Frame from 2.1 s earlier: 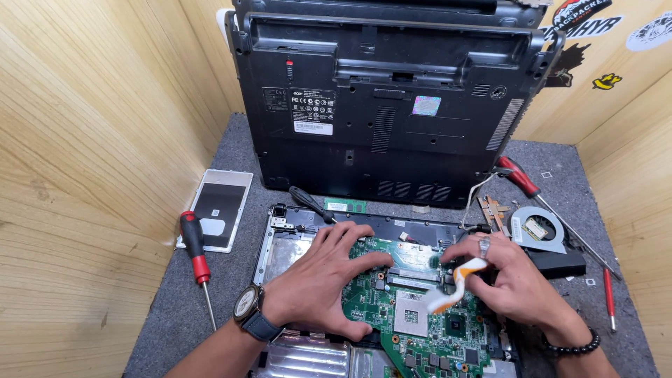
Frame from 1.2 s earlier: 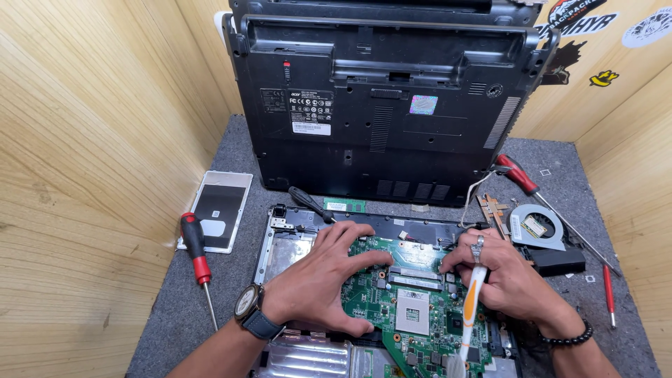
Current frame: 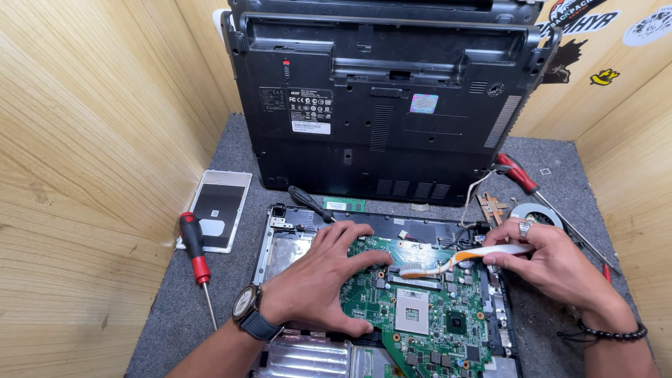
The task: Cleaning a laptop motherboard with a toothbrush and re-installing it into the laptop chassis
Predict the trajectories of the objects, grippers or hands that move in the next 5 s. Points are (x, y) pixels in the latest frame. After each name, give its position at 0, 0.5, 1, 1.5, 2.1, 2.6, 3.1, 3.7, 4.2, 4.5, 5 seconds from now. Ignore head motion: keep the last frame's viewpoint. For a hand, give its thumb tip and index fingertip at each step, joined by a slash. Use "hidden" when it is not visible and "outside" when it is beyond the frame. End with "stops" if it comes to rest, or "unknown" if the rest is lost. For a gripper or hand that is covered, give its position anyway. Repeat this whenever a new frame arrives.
white and orange toothbrush: (465, 255) (466, 265) (455, 268) (462, 267) (522, 273) (542, 261) (522, 260) (518, 248) (536, 289) (528, 322) (528, 322)
left hand: (370, 331)/(391, 262) (369, 331)/(395, 263) (371, 332)/(395, 263) (370, 333)/(394, 264) (369, 331)/(394, 264) (368, 330)/(393, 265) (369, 331)/(391, 265) (370, 331)/(392, 266) (371, 336)/(390, 268) (374, 346)/(390, 268) (341, 230)/(340, 217)
right hand: (485, 259)/(485, 254) (487, 264)/(482, 264) (474, 263)/(476, 267) (484, 263)/(490, 265) (539, 266)/(543, 265) (558, 260)/(558, 256) (533, 258)/(539, 254) (529, 248)/(541, 249) (564, 211)/(581, 234) (555, 211)/(560, 215) (565, 222)/(556, 218)

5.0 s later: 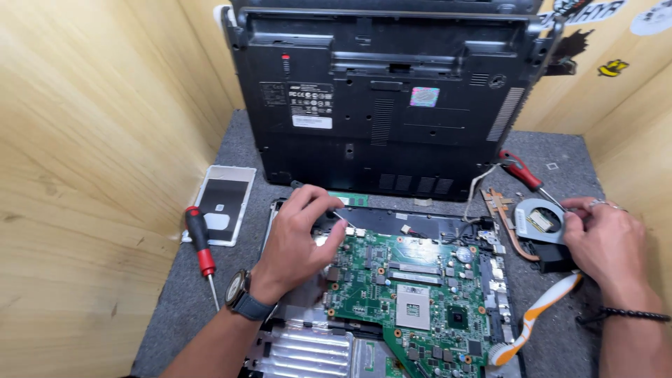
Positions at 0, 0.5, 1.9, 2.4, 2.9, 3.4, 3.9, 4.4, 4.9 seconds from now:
small red precision screwdriver: hidden hidden hidden hidden (512, 233) (508, 210) (502, 228) (484, 224) (462, 227)
left hand: (344, 223)/(343, 210) (315, 204)/(315, 211) (328, 214)/(326, 223) (432, 209)/(429, 212) (501, 194)/(495, 193) (499, 211)/(517, 199) (456, 224)/(462, 237) (461, 212)/(467, 228) (465, 201)/(467, 217)
right hand: (575, 219)/(566, 214) (583, 211)/(570, 204) (581, 278)/(594, 245) (597, 285)/(593, 264) (506, 252)/(493, 237) (496, 217)/(489, 211) (494, 230)/(486, 228) (475, 232)/(466, 226) (445, 241)/(439, 238)

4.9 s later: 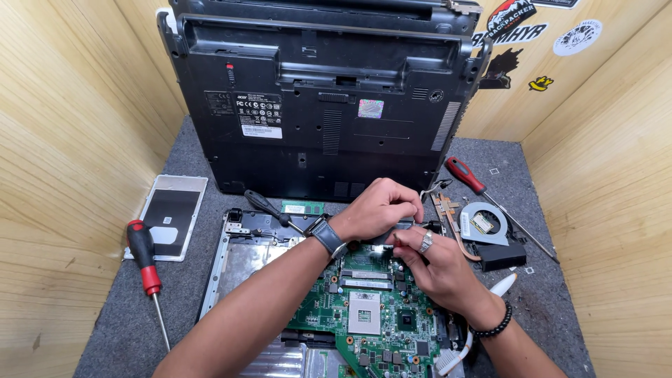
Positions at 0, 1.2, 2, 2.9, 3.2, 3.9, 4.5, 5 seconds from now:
white and orange toothbrush: (470, 325) (470, 325) (470, 325) (470, 325) (470, 325) (470, 325) (484, 319) (469, 265)
small red precision screwdriver: (404, 239) (387, 252) (406, 261) (355, 214) (348, 215) stops
silver coin cell battery: hidden (416, 240) (412, 245) (427, 236) (415, 247) (373, 240) hidden hidden
left hand: (413, 209)/(416, 225) (365, 246)/(364, 255) (385, 268)/(381, 262) (331, 213)/(335, 205) (374, 248)/(377, 231) (376, 247)/(375, 242) (364, 231)/(370, 222) (362, 234)/(373, 229)
right hand: (394, 250)/(390, 247) (425, 226)/(399, 222) (426, 230)/(413, 225) (432, 233)/(426, 233) (420, 254)/(416, 240) (464, 268)/(469, 273) (476, 335)/(475, 327) (469, 274)/(467, 270)

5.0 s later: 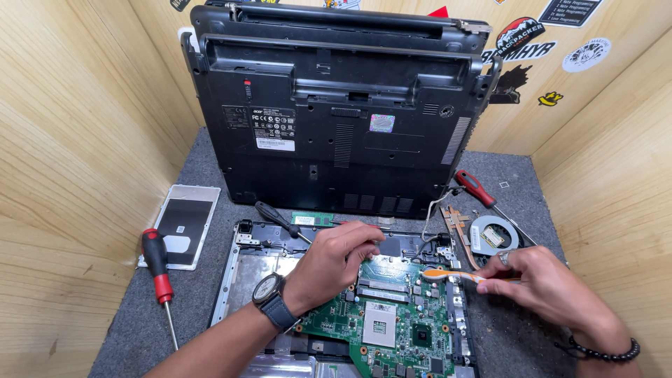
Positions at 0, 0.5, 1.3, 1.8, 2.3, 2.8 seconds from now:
left hand: (372, 246)/(383, 240) (381, 249)/(380, 250) (381, 253)/(375, 255) (385, 267)/(378, 265) (385, 270)/(377, 271) (385, 271)/(378, 271)

